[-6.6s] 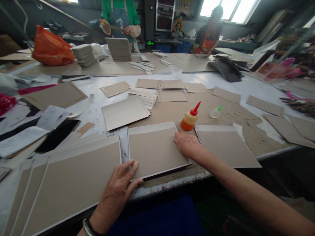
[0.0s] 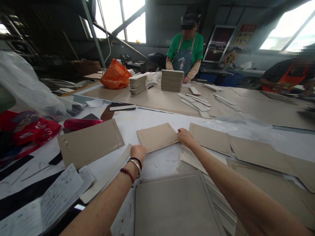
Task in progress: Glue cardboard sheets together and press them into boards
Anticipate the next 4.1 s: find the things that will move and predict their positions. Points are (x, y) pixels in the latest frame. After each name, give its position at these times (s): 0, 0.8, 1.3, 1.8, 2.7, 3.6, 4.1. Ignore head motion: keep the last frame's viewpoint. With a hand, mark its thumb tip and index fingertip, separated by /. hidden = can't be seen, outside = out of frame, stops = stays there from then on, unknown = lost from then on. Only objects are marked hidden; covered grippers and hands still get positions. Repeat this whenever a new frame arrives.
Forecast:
brown cardboard sheet: (158, 137) (162, 153) hidden hidden hidden hidden hidden
right hand: (175, 134)/(177, 132) (205, 151)/(199, 149) unknown

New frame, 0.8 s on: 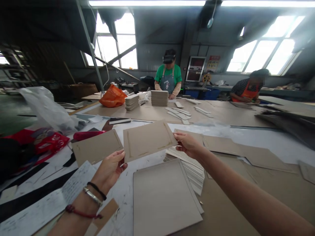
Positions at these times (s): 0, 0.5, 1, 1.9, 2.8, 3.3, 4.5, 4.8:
brown cardboard sheet: (149, 140) outside hidden hidden hidden hidden outside outside
left hand: (126, 154)/(126, 151) outside unknown

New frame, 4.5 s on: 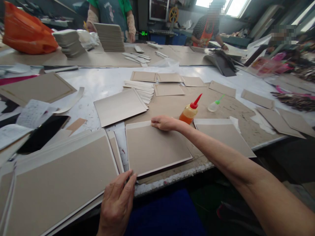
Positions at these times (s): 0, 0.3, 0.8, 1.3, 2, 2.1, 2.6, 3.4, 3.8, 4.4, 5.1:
right hand: (151, 125)/(153, 128) (152, 125)/(154, 129) (151, 126)/(154, 130) (151, 127)/(154, 129) (151, 127)/(153, 129) (152, 127)/(154, 128) (162, 124)/(164, 124) (182, 139)/(178, 135) stops

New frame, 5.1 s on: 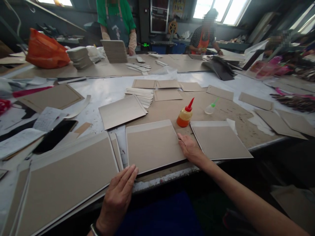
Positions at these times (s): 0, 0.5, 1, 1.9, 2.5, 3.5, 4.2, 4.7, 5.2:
brown cardboard sheet: (155, 147) (154, 147) (155, 144) (154, 152) (153, 154) (149, 154) (147, 153) (154, 148) (155, 147)
left hand: (131, 181)/(140, 170) (128, 181)/(138, 170) (129, 175)/(129, 163) (126, 159)/(126, 151) (127, 160)/(126, 154) (122, 163)/(124, 161) (124, 159)/(125, 158) (128, 157)/(133, 151) (134, 155)/(137, 151)
right hand: (179, 141)/(175, 136) (179, 135)/(177, 139) (173, 134)/(171, 135) (186, 136)/(174, 135) (185, 136)/(177, 136) (178, 140)/(173, 142) (169, 147)/(167, 141) (173, 144)/(171, 136) (172, 142)/(172, 139)

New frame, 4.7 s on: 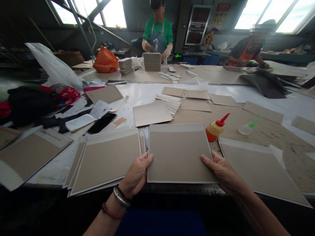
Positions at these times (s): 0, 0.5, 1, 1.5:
right hand: (200, 156)/(197, 148) (199, 154)/(197, 151) (189, 150)/(193, 135) (164, 159)/(165, 143)

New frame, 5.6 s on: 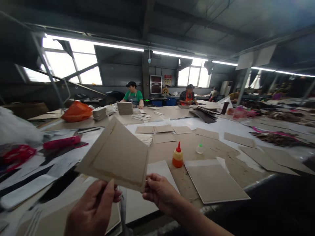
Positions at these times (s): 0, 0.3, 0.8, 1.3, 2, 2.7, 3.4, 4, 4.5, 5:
brown cardboard sheet: (118, 155) (125, 151) (137, 172) (158, 180) (151, 184) (152, 187) stops
left hand: (114, 183)/(113, 191) (113, 179)/(114, 189) (123, 195)/(130, 194) (114, 213)/(116, 212) (126, 209)/(126, 215) (127, 210)/(126, 218) (128, 212)/(128, 216) (138, 234)/(142, 214) (139, 233)/(144, 213) (142, 231)/(145, 212)
right hand: (143, 180)/(145, 181) (151, 171)/(152, 179) (150, 165)/(160, 177) (179, 178)/(180, 185) (173, 178)/(180, 185) (172, 183)/(179, 190) stops

